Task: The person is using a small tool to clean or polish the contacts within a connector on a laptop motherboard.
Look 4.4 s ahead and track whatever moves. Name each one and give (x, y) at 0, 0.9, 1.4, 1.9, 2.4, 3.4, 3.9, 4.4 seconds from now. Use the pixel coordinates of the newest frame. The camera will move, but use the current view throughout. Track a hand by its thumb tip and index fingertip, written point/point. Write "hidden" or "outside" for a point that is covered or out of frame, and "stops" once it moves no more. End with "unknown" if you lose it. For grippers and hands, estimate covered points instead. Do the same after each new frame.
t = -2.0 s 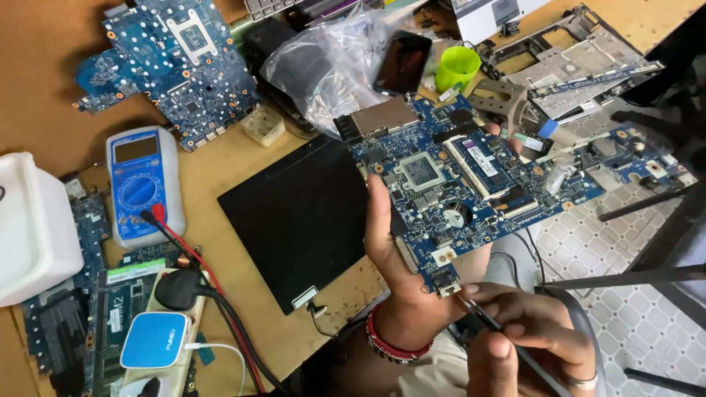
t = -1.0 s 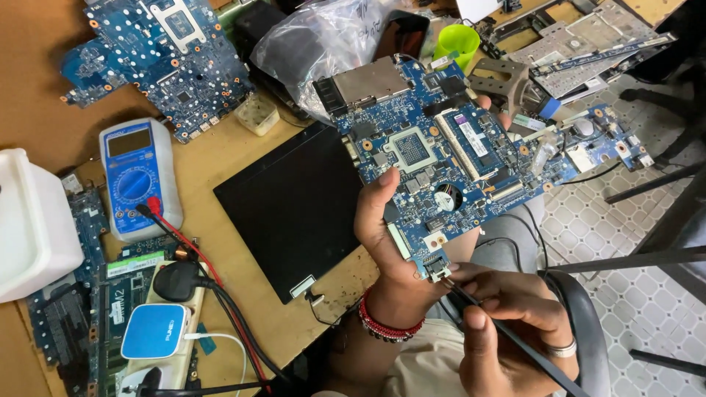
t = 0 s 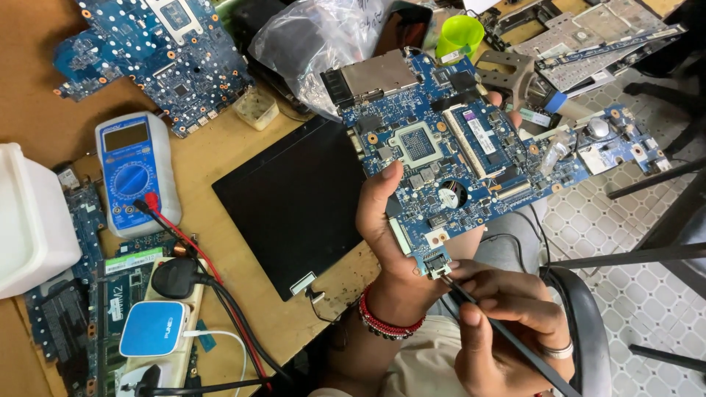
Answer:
left hand: (419, 207)/(414, 171) (450, 218)/(422, 179) (439, 215)/(419, 180) (452, 207)/(421, 180) (460, 207)/(429, 178) (443, 212)/(428, 181) (448, 196)/(416, 172) (406, 171)/(436, 106)

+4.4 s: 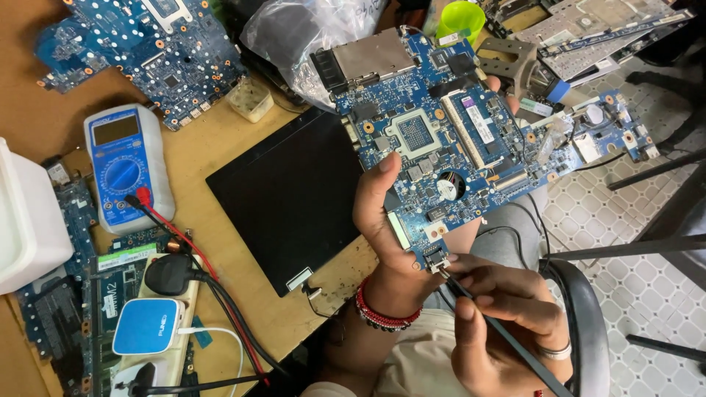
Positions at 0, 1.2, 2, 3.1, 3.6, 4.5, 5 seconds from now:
blue laptop motherboard with RAM stick: (448, 141) (453, 143) (456, 143) (457, 144) (461, 143) stops
left hand: (405, 164)/(436, 95) (448, 205)/(431, 172) (452, 197)/(427, 166) (470, 184)/(433, 161) (410, 143)/(465, 85) (409, 145)/(468, 91) (407, 146)/(475, 89)

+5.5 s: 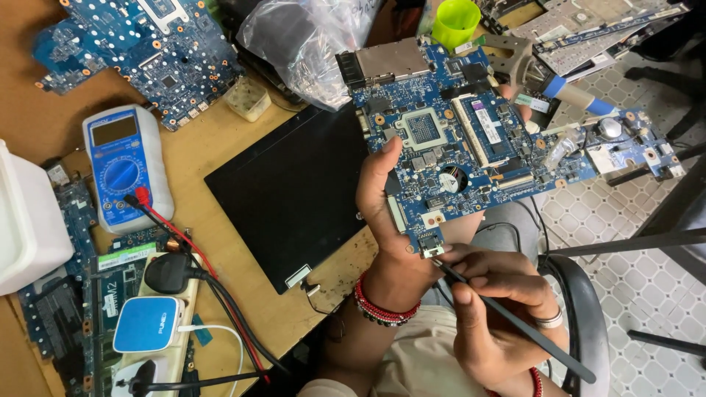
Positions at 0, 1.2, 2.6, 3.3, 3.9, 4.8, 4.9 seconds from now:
long black tweezers: (512, 319) (518, 312) (526, 290) (531, 285) stops
left hand: (401, 143)/(461, 84) (402, 139)/(457, 88) (451, 203)/(417, 156) (406, 144)/(477, 88) stops
right hand: (466, 288)/(479, 289) (467, 285)/(480, 283) (475, 275)/(482, 270) stops

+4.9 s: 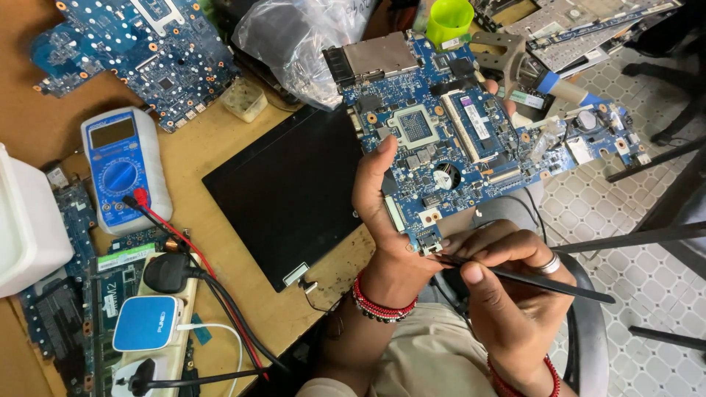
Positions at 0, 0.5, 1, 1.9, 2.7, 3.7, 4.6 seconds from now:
long black tweezers: (524, 278) (523, 276) (521, 275) (517, 280) (517, 279) (517, 277) (516, 308)
left hand: (394, 140)/(468, 83) (393, 138)/(468, 81) (390, 138)/(466, 84) (392, 140)/(465, 83) (391, 137)/(464, 85) (393, 138)/(462, 83) (406, 173)/(412, 119)
right hand: (469, 266)/(478, 264) (470, 265)/(476, 262) (470, 264)/(475, 261) (466, 266)/(473, 264) (464, 265)/(475, 260) (469, 264)/(473, 261) (472, 280)/(479, 281)

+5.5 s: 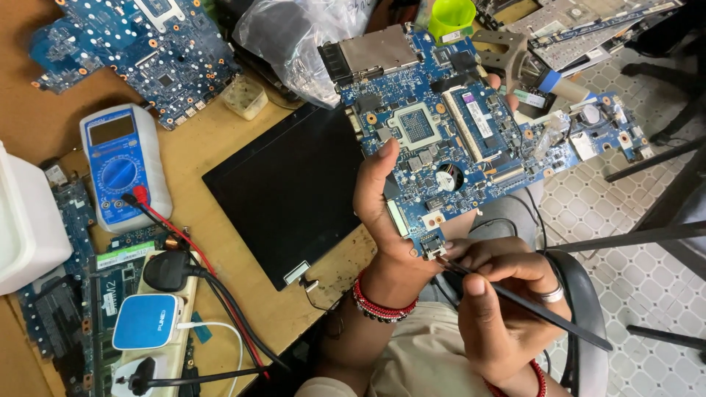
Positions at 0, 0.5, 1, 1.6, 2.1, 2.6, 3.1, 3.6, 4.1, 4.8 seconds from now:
left hand: (400, 143)/(454, 87) (440, 191)/(409, 161) (435, 194)/(418, 158) (435, 192)/(414, 164) (445, 193)/(423, 159) (415, 167)/(416, 119) (439, 189)/(409, 158) (441, 192)/(424, 157) (408, 156)/(425, 102) (402, 140)/(467, 77)

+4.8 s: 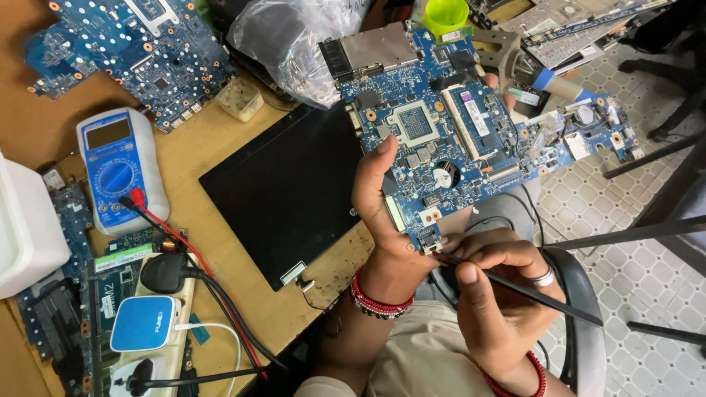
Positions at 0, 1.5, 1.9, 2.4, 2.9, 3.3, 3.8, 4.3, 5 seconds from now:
blue laptop motherboard with RAM stick: (448, 131) (441, 132) (436, 131) (437, 131) (440, 132) (440, 133) (439, 133) (441, 131) (421, 125)
long black tweezers: (518, 289) (523, 295) (517, 300) (515, 298) (516, 302) (514, 309) stops
left hand: (396, 140)/(461, 76) (393, 145)/(448, 83) (388, 143)/(436, 78) (390, 146)/(441, 81) (394, 146)/(445, 78) (391, 146)/(446, 82) (391, 144)/(442, 82) (393, 144)/(441, 78) (381, 166)/(385, 91)
right hand: (469, 267)/(474, 265) (476, 268)/(481, 269) (469, 269)/(478, 272) (471, 269)/(476, 269) (471, 272)/(479, 273) (468, 275)/(476, 275) (469, 276)/(474, 278) (469, 276)/(474, 276) (474, 281)/(490, 282)

